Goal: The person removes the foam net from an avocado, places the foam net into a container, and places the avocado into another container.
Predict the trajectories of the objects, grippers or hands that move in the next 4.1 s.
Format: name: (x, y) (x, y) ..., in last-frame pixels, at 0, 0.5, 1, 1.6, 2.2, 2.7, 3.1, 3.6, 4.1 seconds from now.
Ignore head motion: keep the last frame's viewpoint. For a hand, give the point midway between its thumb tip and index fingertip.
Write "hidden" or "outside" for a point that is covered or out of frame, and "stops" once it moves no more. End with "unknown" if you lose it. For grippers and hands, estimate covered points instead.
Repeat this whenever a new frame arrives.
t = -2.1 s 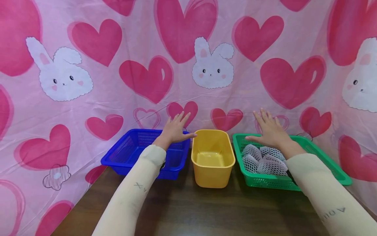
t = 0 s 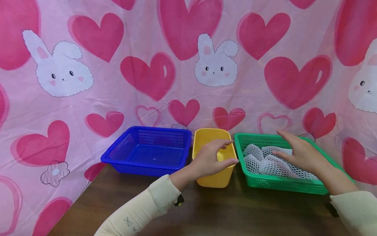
left hand: (236, 153) (247, 169) (249, 184) (252, 179) (251, 175) stops
right hand: (277, 144) (278, 153) (279, 159) (277, 167) (274, 169) (273, 170) (271, 170) (271, 170) (274, 167)

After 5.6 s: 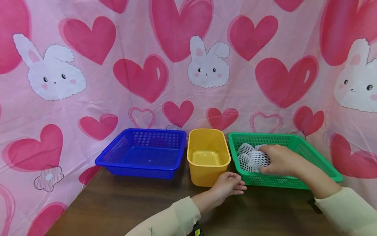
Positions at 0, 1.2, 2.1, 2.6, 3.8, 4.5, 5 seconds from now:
white foam net: (259, 160) (233, 181) (214, 193) (206, 197) (207, 198) (211, 199) (212, 199)
dark green avocado: (260, 160) (236, 181) (216, 193) (208, 197) (208, 198) (211, 199) (212, 199)
left hand: (242, 179) (214, 187) (197, 192) (194, 196) (197, 201) (198, 197) (203, 196)
right hand: (259, 164) (236, 185) (217, 199) (210, 204) (209, 202) (217, 203) (217, 203)

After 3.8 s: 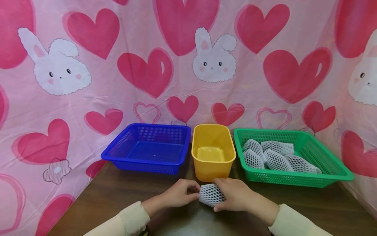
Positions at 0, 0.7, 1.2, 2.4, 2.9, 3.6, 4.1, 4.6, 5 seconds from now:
white foam net: (211, 195) (215, 196) (216, 195) (217, 195) (217, 194) (218, 192) (224, 189) (231, 186) (233, 182)
dark green avocado: (213, 195) (215, 196) (216, 196) (216, 196) (213, 193) (208, 190) (203, 188) stops
left hand: (201, 197) (202, 193) (207, 192) (210, 198) (208, 194) (205, 190) (202, 188) (200, 187) (197, 186)
right hand: (213, 199) (221, 199) (221, 199) (222, 202) (222, 200) (226, 198) (233, 194) (241, 191) (244, 188)

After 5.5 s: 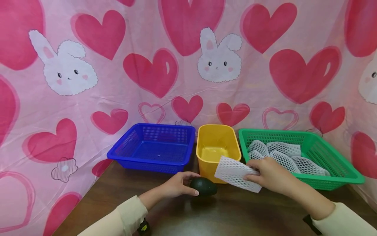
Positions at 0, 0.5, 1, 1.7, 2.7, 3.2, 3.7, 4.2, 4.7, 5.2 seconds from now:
white foam net: (236, 174) (229, 151) (220, 139) (219, 140) (209, 145) (208, 148) (207, 150) (208, 151) (211, 153) (219, 155)
dark green avocado: (203, 187) (202, 184) (199, 185) (200, 185) (199, 185) stops
right hand: (246, 179) (239, 159) (228, 144) (224, 145) (213, 150) (212, 153) (210, 155) (212, 155) (216, 154) (217, 153)

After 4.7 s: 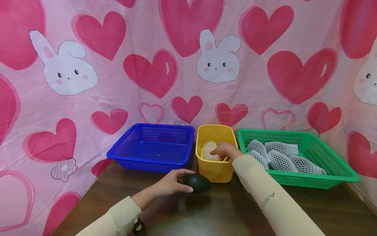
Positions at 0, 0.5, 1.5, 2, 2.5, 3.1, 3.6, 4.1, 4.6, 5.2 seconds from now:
white foam net: (210, 151) (219, 153) stops
dark green avocado: (197, 184) (196, 182) (190, 173) (182, 158) (172, 145) (162, 141) (152, 141) (145, 143) (139, 144) (136, 149)
left hand: (194, 184) (192, 183) (186, 172) (177, 158) (167, 147) (157, 143) (148, 142) (141, 143) (137, 143) (133, 152)
right hand: (215, 154) (216, 153) (215, 144) (208, 138) (196, 141) (185, 163) (185, 170) (184, 164) (183, 162) (183, 161)

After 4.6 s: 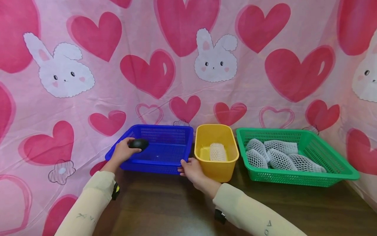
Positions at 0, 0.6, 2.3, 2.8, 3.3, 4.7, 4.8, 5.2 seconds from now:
dark green avocado: (138, 145) (135, 150) hidden (135, 155) (131, 155) stops
left hand: (135, 145) (132, 153) unknown
right hand: (182, 162) (182, 162) (182, 162) (181, 163) (182, 167) (217, 157) (221, 154) (239, 146)

